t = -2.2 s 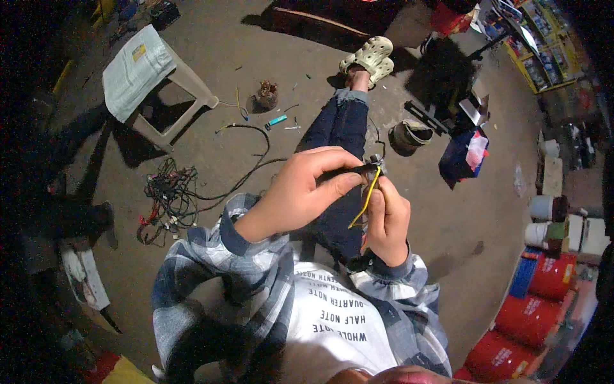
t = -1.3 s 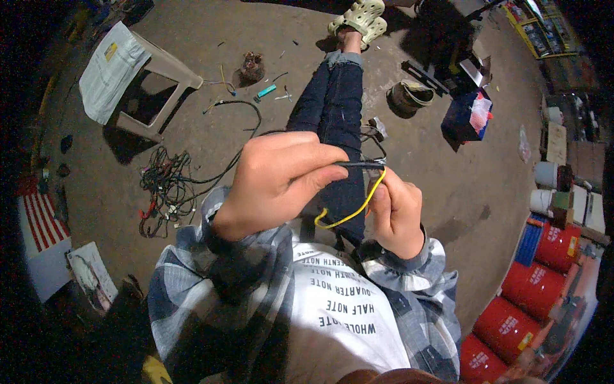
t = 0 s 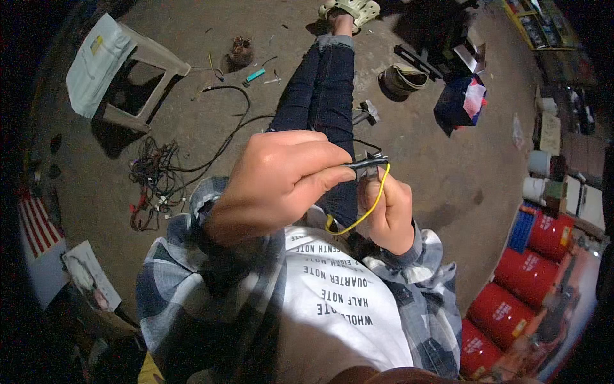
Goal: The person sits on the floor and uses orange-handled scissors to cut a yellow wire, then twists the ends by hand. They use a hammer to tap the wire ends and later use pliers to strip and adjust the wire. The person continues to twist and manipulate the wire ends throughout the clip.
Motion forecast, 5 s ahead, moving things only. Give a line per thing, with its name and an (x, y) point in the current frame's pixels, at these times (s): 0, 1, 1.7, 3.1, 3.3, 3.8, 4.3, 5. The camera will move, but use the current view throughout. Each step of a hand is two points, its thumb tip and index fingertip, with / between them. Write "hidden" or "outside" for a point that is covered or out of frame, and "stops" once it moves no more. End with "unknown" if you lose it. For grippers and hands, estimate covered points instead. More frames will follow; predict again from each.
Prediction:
black cable with yellow wire end: (377, 161) (380, 150) (360, 145) (351, 139) (357, 142) (346, 136) (347, 130) (337, 133)
dark metal blade knife: (372, 176) (372, 169) (429, 160) (427, 149) (419, 143) (337, 167) (361, 159) (390, 112)
left hand: (342, 175)/(343, 161) (350, 170)/(348, 155) (328, 151)/(337, 131) (324, 148)/(328, 130) (332, 148)/(333, 131) (330, 134)/(330, 132) (353, 152)/(342, 144) (345, 143)/(336, 139)
right hand: (368, 183)/(354, 174) (371, 176)/(355, 183) (418, 165)/(417, 156) (381, 164)/(378, 146) (360, 160)/(361, 152) (328, 161)/(346, 158) (336, 159)/(344, 149) (343, 132)/(351, 118)

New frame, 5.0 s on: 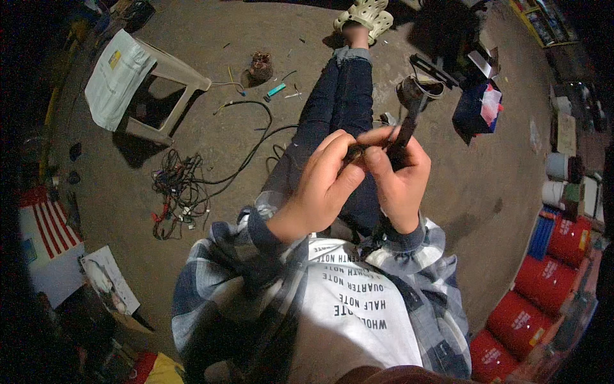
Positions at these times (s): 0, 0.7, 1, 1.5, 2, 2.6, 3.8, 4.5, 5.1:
black cable with yellow wire end: (358, 151) (363, 163) (353, 166) (350, 167) (354, 170) (353, 176) (337, 154) (339, 141) (361, 134)
dark metal blade knife: (407, 130) (394, 114) (409, 144) (388, 180) (384, 185) (380, 182) (359, 176) (358, 161) (366, 157)
left hand: (365, 161)/(357, 156) (371, 173)/(363, 164) (344, 183)/(340, 193) (340, 188)/(343, 189) (353, 192)/(345, 183) (359, 199)/(332, 183) (328, 164)/(331, 156) (328, 150)/(326, 144) (343, 142)/(342, 134)
right hand: (363, 150)/(371, 137) (376, 130)/(363, 143) (421, 153)/(371, 158) (382, 191)/(380, 186) (379, 190)/(382, 183) (379, 191)/(390, 183) (359, 194)/(372, 197) (358, 180)/(372, 182) (361, 172)/(366, 174)

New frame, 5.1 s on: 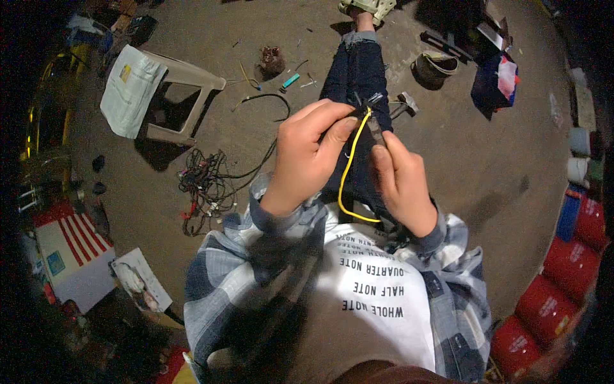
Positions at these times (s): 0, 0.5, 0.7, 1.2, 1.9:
black cable with yellow wire end: (366, 110) (344, 124) (339, 123) (338, 117) (328, 115)
dark metal blade knife: (377, 133) (368, 139) (359, 140) (357, 136) (344, 136)
left hand: (350, 120)/(348, 112) (334, 134)/(335, 128) (324, 135)/(322, 128) (325, 134)/(324, 129) (320, 132)/(319, 133)
right hand: (373, 149)/(379, 151) (374, 155)/(387, 160) (362, 155)/(380, 161) (358, 152)/(372, 161) (346, 150)/(356, 157)

